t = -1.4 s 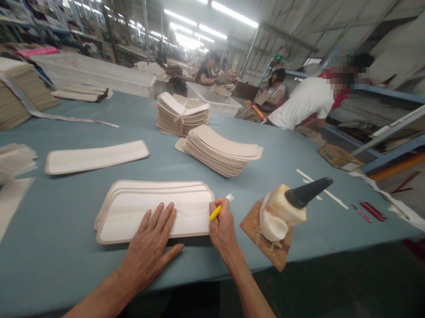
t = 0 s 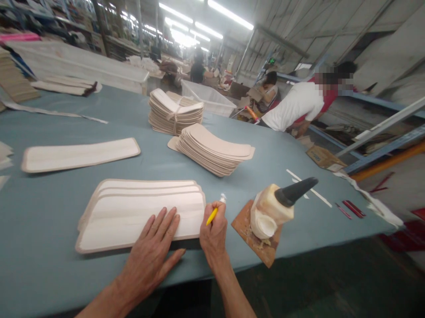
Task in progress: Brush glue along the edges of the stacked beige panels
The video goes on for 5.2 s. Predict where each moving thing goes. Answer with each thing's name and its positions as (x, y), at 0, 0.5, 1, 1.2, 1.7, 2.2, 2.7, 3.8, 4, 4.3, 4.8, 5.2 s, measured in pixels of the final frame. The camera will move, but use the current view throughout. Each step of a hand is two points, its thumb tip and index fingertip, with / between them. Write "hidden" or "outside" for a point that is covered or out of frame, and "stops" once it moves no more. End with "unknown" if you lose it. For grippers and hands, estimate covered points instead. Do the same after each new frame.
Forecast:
yellow-handled glue brush: (215, 211) (214, 211) (213, 212) (213, 213) (213, 215) (211, 215) (209, 219) (204, 216) (209, 220) (202, 210) (159, 187) (118, 202)
beige panel with white centre strip: (141, 221) (139, 221) (140, 221) (139, 222) (137, 228) (134, 229) (140, 238) (135, 241) (137, 243) (128, 232) (139, 220) (144, 224)
left hand: (180, 247)/(179, 216) (175, 251)/(170, 220) (190, 241)/(192, 214) (192, 236)/(189, 208) (190, 247)/(201, 223) (168, 243)/(178, 233) (50, 261)/(65, 260) (66, 252)/(70, 264) (61, 250)/(64, 264) (55, 239)/(60, 249) (74, 217)/(79, 234) (82, 218)/(84, 235)
right hand: (210, 205)/(209, 209) (208, 205)/(207, 209) (209, 205)/(206, 210) (209, 206)/(206, 210) (210, 209)/(208, 213) (207, 208)/(207, 213) (192, 213)/(206, 218) (195, 211)/(201, 216) (196, 211)/(203, 217) (187, 204)/(195, 205) (145, 187)/(150, 185) (105, 201)/(108, 194)

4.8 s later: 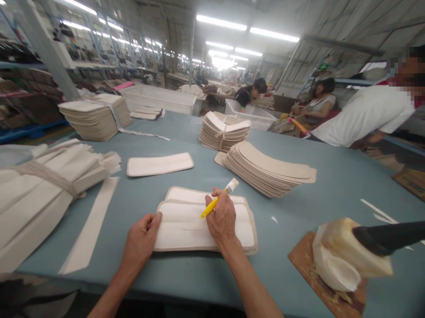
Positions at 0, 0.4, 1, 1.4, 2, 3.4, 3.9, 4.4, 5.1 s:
yellow-handled glue brush: (219, 199) (188, 207) (202, 203) (231, 202) (251, 207) (251, 206) (251, 207) stops
left hand: (161, 213)/(160, 227) (165, 215)/(163, 229) (167, 217)/(163, 231) (167, 216)/(162, 230) (167, 215)/(161, 231) (159, 218)/(155, 206) (148, 228)/(155, 233) (155, 228)/(156, 237) (158, 231)/(156, 238)
right hand: (208, 197)/(211, 196) (179, 204)/(181, 199) (194, 205)/(197, 197) (224, 205)/(226, 198) (244, 208)/(246, 203) stops

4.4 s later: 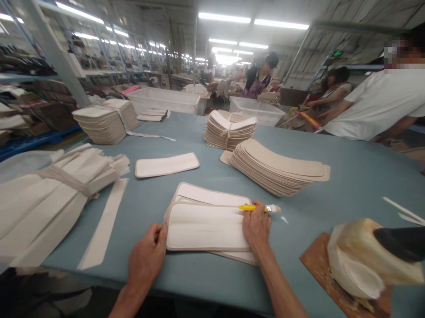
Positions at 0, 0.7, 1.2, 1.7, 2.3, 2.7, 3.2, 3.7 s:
left hand: (163, 227)/(164, 236) (166, 231)/(164, 237) (169, 218)/(164, 229) (173, 218)/(176, 211) (173, 221)/(178, 214) (176, 216)/(176, 212) (175, 216)/(174, 210) (170, 219)/(165, 225)

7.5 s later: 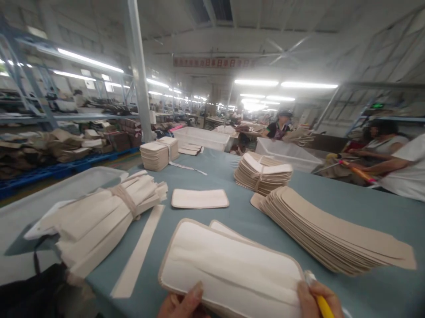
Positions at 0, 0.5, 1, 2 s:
beige panel with white centre strip: hidden (232, 274) (231, 284) (223, 280)

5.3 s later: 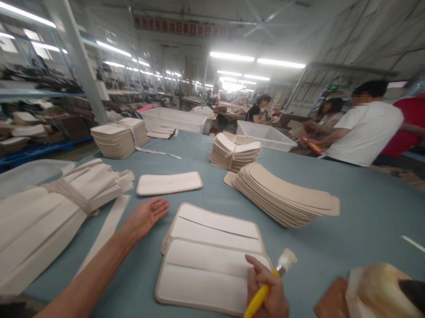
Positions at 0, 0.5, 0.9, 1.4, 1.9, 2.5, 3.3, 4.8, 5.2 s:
yellow-handled glue brush: (268, 284) (289, 297) (307, 311) (271, 247) (269, 260) (219, 210) (213, 218) (208, 224) (206, 222)
stack of white-faced beige slit panels: (212, 265) (211, 270) (213, 270) (215, 237) (212, 243) stops
right hand: (250, 267)/(257, 276) (271, 277)/(277, 287) (281, 279)/(289, 291) (255, 238)/(261, 240) (254, 249)/(262, 252) (212, 210)/(215, 208) (207, 218)/(209, 217) (211, 215)/(204, 220) (209, 212)/(205, 221)

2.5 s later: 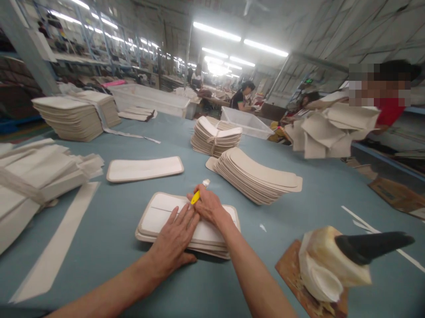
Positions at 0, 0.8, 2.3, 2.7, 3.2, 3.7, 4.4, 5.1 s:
yellow-handled glue brush: (199, 193) (193, 202) (187, 206) (185, 205) (173, 204) (184, 205) (246, 215) (169, 204)
left hand: (195, 257)/(201, 215) (196, 256)/(193, 209) (177, 245)/(179, 225) (169, 247)/(169, 229) (168, 244)/(168, 231) (170, 240)/(167, 229) (170, 243)/(170, 228) (165, 241)/(166, 229)
right hand: (192, 194)/(195, 192) (187, 202)/(189, 201) (189, 198)/(183, 203) (188, 196)/(184, 204) (172, 195)/(170, 205) (182, 197)/(180, 207) (241, 205)/(240, 217) (166, 195)/(166, 206)

